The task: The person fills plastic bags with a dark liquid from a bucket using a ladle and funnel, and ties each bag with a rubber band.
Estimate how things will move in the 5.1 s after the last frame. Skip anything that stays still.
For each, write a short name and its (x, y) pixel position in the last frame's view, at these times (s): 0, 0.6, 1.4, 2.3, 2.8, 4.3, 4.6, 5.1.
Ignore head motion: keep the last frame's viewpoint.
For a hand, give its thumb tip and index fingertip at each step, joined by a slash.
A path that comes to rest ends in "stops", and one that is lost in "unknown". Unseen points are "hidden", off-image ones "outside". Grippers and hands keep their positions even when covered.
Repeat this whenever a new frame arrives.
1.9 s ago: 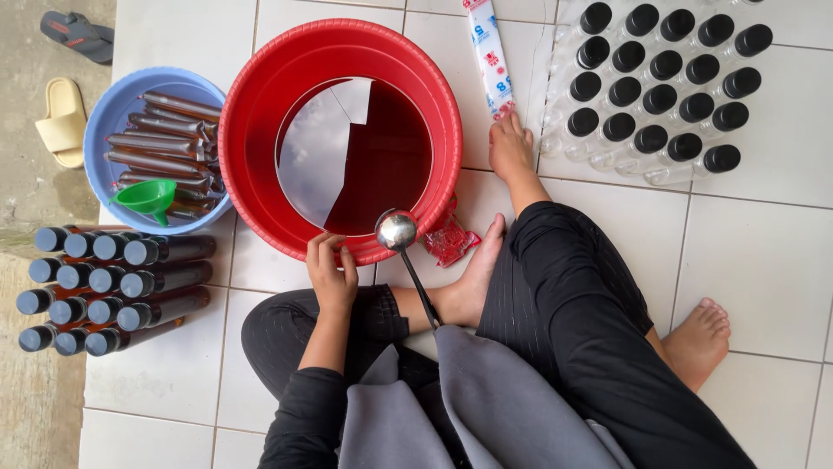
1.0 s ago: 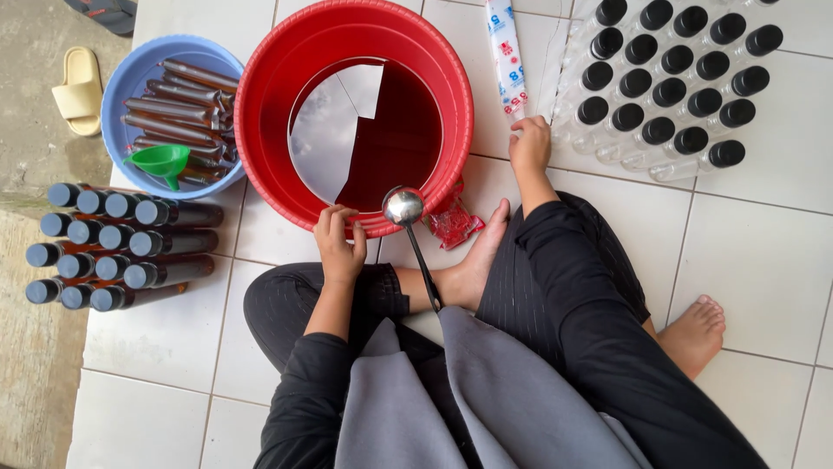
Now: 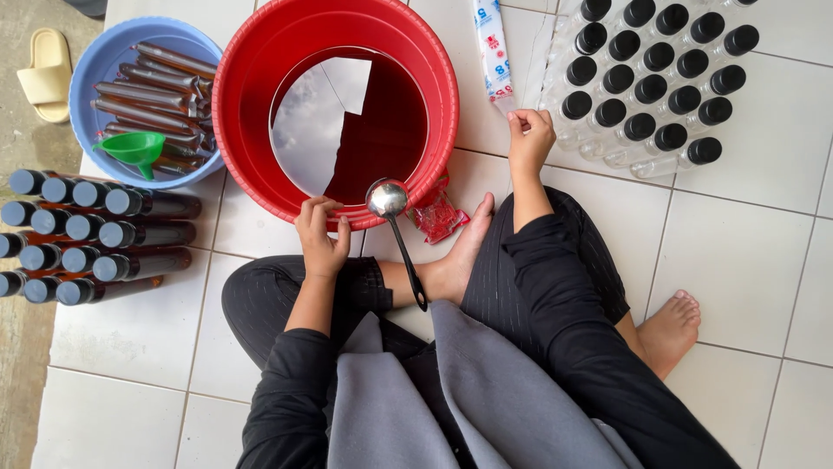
clear plastic tube bag: (508, 106) (431, 239) (372, 342) (387, 295) (395, 268) (307, 246) (265, 221) (260, 236)
left hand: (343, 215)/(340, 209) (421, 252)/(442, 229) (295, 376)/(292, 384) (388, 291)/(394, 287) (345, 301)/(334, 284) (271, 220)/(262, 224) (262, 221)/(254, 214) (242, 221)/(227, 228)
right hand: (509, 114)/(513, 114) (385, 327)/(386, 328) (449, 259)/(449, 260) (387, 266)/(396, 262) (451, 237)/(454, 236) (348, 199)/(340, 193) (199, 167)/(181, 158) (182, 159)/(172, 162)

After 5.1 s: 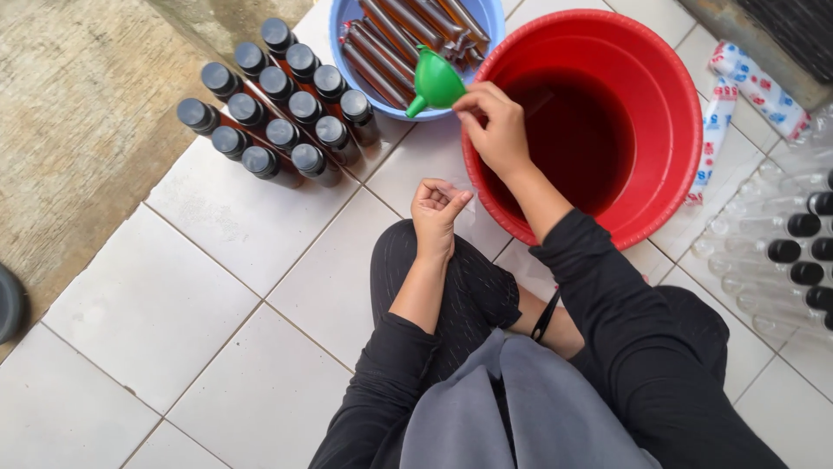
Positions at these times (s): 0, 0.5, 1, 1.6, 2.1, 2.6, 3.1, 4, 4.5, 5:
clear plastic tube bag: (476, 215) (506, 249) (520, 262) (526, 261) (538, 249) (549, 237) (549, 242) (546, 229) (583, 224) (610, 184)
green plastic funnel: (437, 82) (556, 202) (570, 223) (535, 216) (519, 210) (537, 197) (549, 201) (553, 173) (594, 168) (622, 134)
metal ladle: (551, 307) (551, 307) (551, 307) (551, 307) (551, 307) (548, 271) (631, 210) (752, 186) (794, 201) outside
left hand: (470, 193)/(448, 190) (519, 228)/(487, 216) (532, 249)/(507, 242) (530, 245)/(526, 234) (524, 233)/(521, 221) (543, 221)/(537, 212) (546, 221)/(537, 218) (551, 199)/(542, 188) (593, 191)/(583, 180) (625, 157)/(613, 153)
right hand: (462, 111)/(456, 109) (583, 224)/(592, 226) (602, 246)/(597, 256) (551, 255)/(562, 256) (615, 259)/(613, 244) (550, 282)/(548, 284) (640, 210)/(632, 213) outside/(807, 197) outside/(816, 224) outside

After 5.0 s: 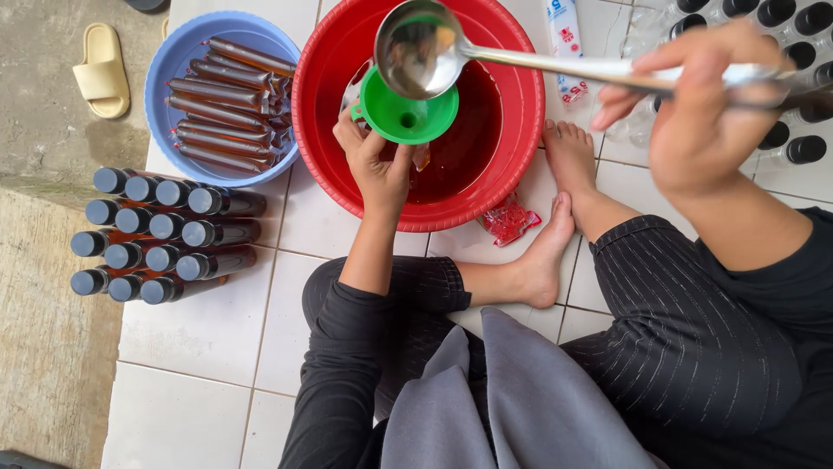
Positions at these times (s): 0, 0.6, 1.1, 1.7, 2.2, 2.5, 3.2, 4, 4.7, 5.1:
clear plastic tube bag: (420, 159) (404, 163) (397, 166) (402, 174) (407, 181) (403, 184) (403, 183) hidden hidden hidden
green plastic funnel: (409, 107) (386, 106) (381, 112) (381, 127) (395, 133) (390, 134) (385, 138) stops
metal ladle: (534, 61) (499, 126) (497, 151) (531, 48) (487, 101) (491, 86) (496, 149) (544, 66) (486, 106) (495, 88)
left hand: (413, 131)/(407, 130) (396, 135)/(389, 131) (394, 138)/(384, 139) (392, 157)/(380, 151) (402, 161)/(394, 155) (397, 161)/(388, 159) (396, 164)/(387, 153) (393, 165)/(385, 168) stops
right hand: (704, 48)/(639, 74) (524, 129)/(511, 131) (540, 127)/(522, 134) outside/(650, 24) (616, 121)/(569, 123) (652, 139)/(592, 124) (518, 149)/(510, 156) (706, 28)/(658, 60) (629, 164)/(587, 164) (542, 91)/(529, 106)

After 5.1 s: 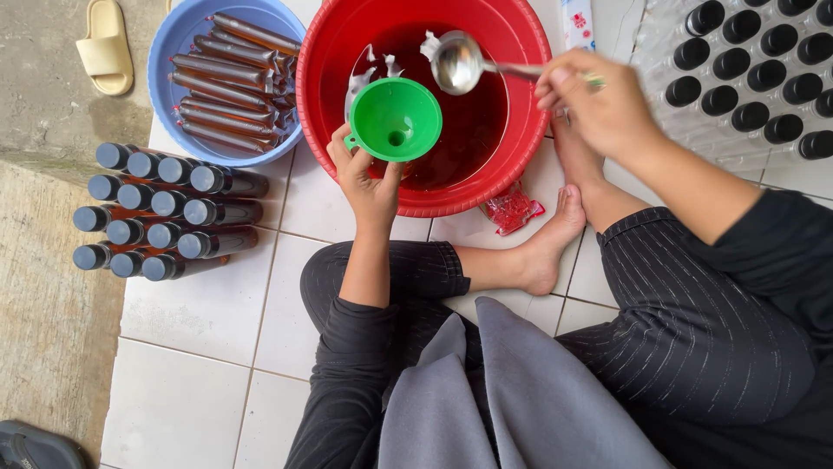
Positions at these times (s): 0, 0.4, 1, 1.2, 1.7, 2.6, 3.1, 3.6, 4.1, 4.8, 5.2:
clear plastic tube bag: hidden (411, 171) (408, 167) (407, 165) (405, 162) (400, 162) (395, 163) hidden hidden (392, 163) (401, 168)
green plastic funnel: (396, 120) (396, 122) (390, 117) (390, 118) (387, 116) (377, 113) (378, 114) (391, 117) (386, 115) (359, 110) (373, 117)
metal ladle: (505, 69) (505, 142) (549, 48) (534, 56) (483, 92) (503, 136) (554, 50) (499, 90) (514, 41) (486, 191) (483, 231)
left hand: (402, 149)/(393, 152) (407, 149)/(397, 140) (398, 148)/(392, 149) (397, 146)/(391, 144) (395, 142)/(390, 139) (391, 141)/(380, 131) (387, 145)/(381, 141) (397, 144)/(391, 137) (394, 146)/(387, 141) (378, 144)/(376, 137) (394, 151)/(392, 149)
right hand: (553, 72)/(540, 88) (539, 119)/(526, 129) (694, 9)/(681, 19) (688, 32)/(649, 53) (610, 160)/(576, 151) (538, 122)/(523, 126) outside/(688, 25) (613, 115)/(579, 123) (649, 61)/(610, 73) (525, 236)/(514, 237) (552, 115)/(555, 117)

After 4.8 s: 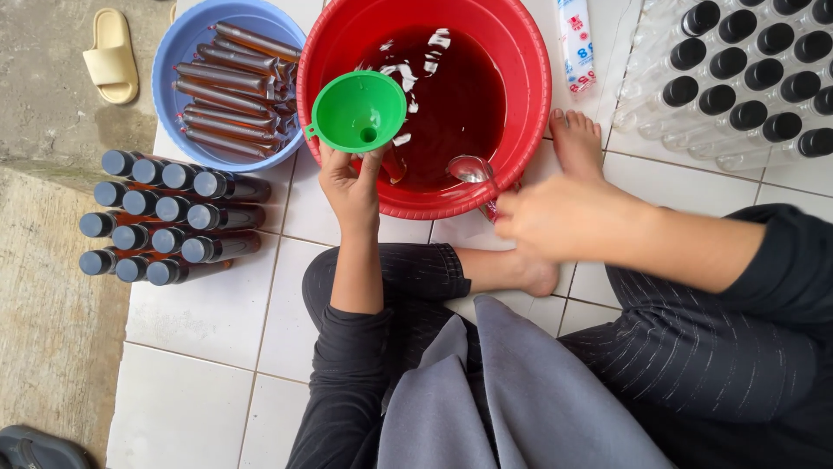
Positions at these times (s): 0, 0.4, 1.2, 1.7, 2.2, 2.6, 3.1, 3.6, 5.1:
clear plastic tube bag: (393, 164) (401, 168) (405, 176) (403, 154) (364, 178) (349, 180) (450, 156) (549, 136) (548, 131)
green plastic funnel: (359, 112) (373, 119) (402, 122) (440, 65) (361, 94) (259, 56) (250, 18) stops
metal ladle: (487, 191) (485, 232) (481, 227) stops
left hand: (378, 145)/(377, 139) (395, 152)/(393, 150) (405, 151)/(400, 146) (396, 147)/(393, 141) (358, 172)/(354, 164) (343, 178)/(340, 172) (451, 143)/(449, 132) (556, 163)/(545, 104) (546, 123)/(549, 123)
right hand: (525, 235)/(515, 237) (551, 116)/(555, 118) (449, 149)/(437, 135) (475, 69)/(476, 67) (378, 88)/(381, 88) (287, 53)/(274, 43) (458, 158)/(457, 144) (563, 128)/(567, 126) (557, 118)/(565, 116)

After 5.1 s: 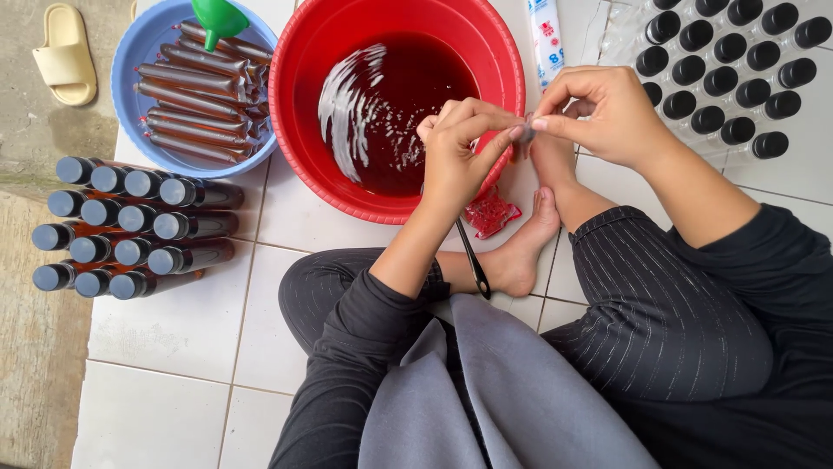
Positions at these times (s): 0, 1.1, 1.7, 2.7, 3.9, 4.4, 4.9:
clear plastic tube bag: (523, 135) (479, 183) (458, 186) (430, 192) (301, 249) (297, 248) (293, 249)
packet of red rubber bands: (491, 214) (491, 214) (490, 211) (519, 219) (369, 248) (363, 248) (350, 245)
left hand: (521, 128)/(524, 128) (486, 181)/(474, 186) (463, 192)/(448, 175) (437, 194)/(419, 185) (307, 241)/(286, 232) (302, 239)/(280, 231) (298, 241)/(276, 233)
right hand: (531, 123)/(539, 121) (483, 168)/(488, 167) (501, 184)/(513, 146) (534, 223)/(536, 214) (385, 254)/(380, 251) (377, 252)/(376, 252) (364, 250)/(370, 250)

